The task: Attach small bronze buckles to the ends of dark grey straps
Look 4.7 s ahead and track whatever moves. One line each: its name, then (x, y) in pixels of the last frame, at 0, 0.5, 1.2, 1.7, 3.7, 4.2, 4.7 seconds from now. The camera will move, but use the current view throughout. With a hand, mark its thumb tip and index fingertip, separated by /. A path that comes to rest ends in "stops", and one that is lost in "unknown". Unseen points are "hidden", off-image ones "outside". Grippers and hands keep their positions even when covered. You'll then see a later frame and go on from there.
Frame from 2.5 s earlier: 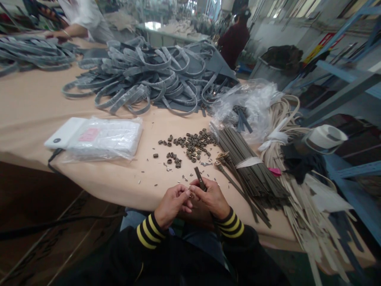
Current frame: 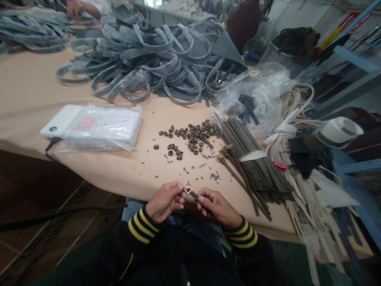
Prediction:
dark grey strap: (210, 213) (206, 210) (200, 203) (192, 197) hidden hidden hidden
small bronze buckle: (188, 188) (196, 196) (192, 194) (188, 192) hidden hidden hidden
left hand: (187, 186)/(184, 191) (193, 195)/(193, 201) (190, 189)/(188, 193) (188, 187)/(186, 190) unknown
right hand: (197, 197)/(199, 202) (193, 195)/(194, 193) (193, 195)/(193, 192) (191, 191)/(190, 191) unknown

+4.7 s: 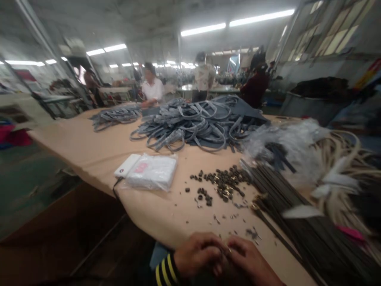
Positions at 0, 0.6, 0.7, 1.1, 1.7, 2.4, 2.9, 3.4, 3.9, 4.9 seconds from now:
dark grey strap: hidden (228, 265) (228, 264) (229, 262) (236, 262) (237, 262) (229, 240) (246, 225) (235, 221) (245, 222)
small bronze buckle: hidden (225, 261) (224, 260) (225, 256) (224, 258) (219, 251) (217, 235) (207, 230) (208, 227) (215, 235)
small dark keeper loop: hidden hidden hidden hidden hidden hidden hidden (207, 201) (223, 214) (224, 233)
left hand: (223, 253)/(227, 256) (225, 261)/(222, 259) (225, 262)/(221, 258) (227, 257)/(222, 257) (228, 266)/(222, 248) (229, 259)/(216, 247) (226, 239)/(221, 243) (214, 229)/(210, 235) (213, 226)/(209, 232) (219, 233)/(214, 240)
right hand: (222, 252)/(223, 258) (225, 260)/(225, 263) (224, 260)/(225, 262) (224, 254)/(225, 259) (226, 263)/(221, 262) (226, 260)/(229, 262) (225, 242)/(226, 243) (209, 204)/(208, 204) (224, 215)/(225, 219) (226, 234)/(228, 237)

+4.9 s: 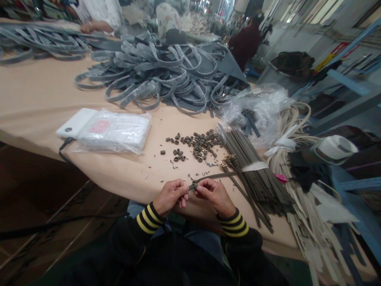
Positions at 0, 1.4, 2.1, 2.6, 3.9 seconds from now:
dark grey strap: (214, 176) (221, 185) (223, 187) (223, 187) (203, 194)
left hand: (191, 188)/(186, 193) (192, 189)/(194, 187) (194, 195)/(194, 191) (192, 191)/(190, 189) (194, 191)/(194, 193)
right hand: (197, 187)/(198, 189) (193, 191)/(196, 192) (194, 191)/(196, 191) (194, 190)/(194, 191) (198, 194)/(199, 203)

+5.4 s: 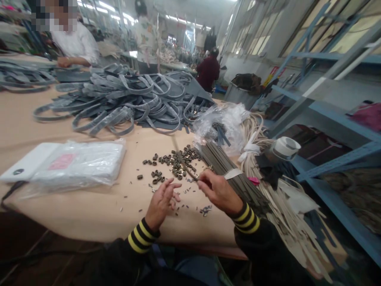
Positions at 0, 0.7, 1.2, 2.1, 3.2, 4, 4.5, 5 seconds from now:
dark grey strap: (198, 180) (187, 232) (180, 229) (179, 230) (190, 237) (184, 226) (177, 214) (183, 214)
left hand: (172, 186)/(174, 180) (164, 202)/(164, 207) (172, 207)/(171, 217) (169, 224)/(170, 233) (166, 204)/(168, 206) (163, 205)/(161, 204) (165, 202)/(163, 210) (157, 184)/(158, 184)
right hand: (200, 182)/(201, 184) (180, 224)/(179, 225) (171, 227)/(172, 224) (176, 227)/(171, 229) (172, 219)/(173, 220) (173, 219)/(170, 218) (173, 212)/(169, 216) (175, 203)/(176, 209)

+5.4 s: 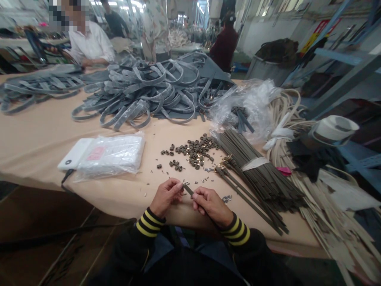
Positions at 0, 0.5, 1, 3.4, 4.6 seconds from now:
dark grey strap: (205, 211) (205, 209) (195, 194) hidden (207, 197)
small dark keeper loop: (183, 186) (189, 192) hidden hidden hidden
left hand: (183, 184)/(181, 187) (188, 194)/(185, 188) (196, 194)/(194, 197) unknown

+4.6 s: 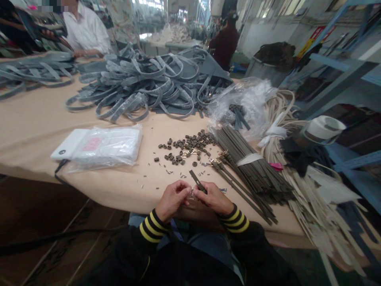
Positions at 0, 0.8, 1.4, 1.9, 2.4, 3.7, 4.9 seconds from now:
dark grey strap: (203, 189) (205, 210) (206, 214) (198, 204) (198, 205) (199, 207) (202, 208)
small bronze buckle: (192, 192) (190, 194) (200, 205) (198, 202) (196, 203) (196, 203) (192, 209)
left hand: (194, 189)/(191, 192) (190, 191)/(186, 196) (198, 201)/(195, 208) (198, 201)/(196, 202) (195, 197)/(192, 199) (192, 206)/(201, 203) (195, 209)/(190, 204)
right hand: (193, 192)/(196, 196) (199, 203)/(201, 212) (198, 204)/(199, 210) (198, 203)/(199, 204) (198, 205)/(197, 204) (196, 203)/(194, 206) (194, 209)/(193, 213)

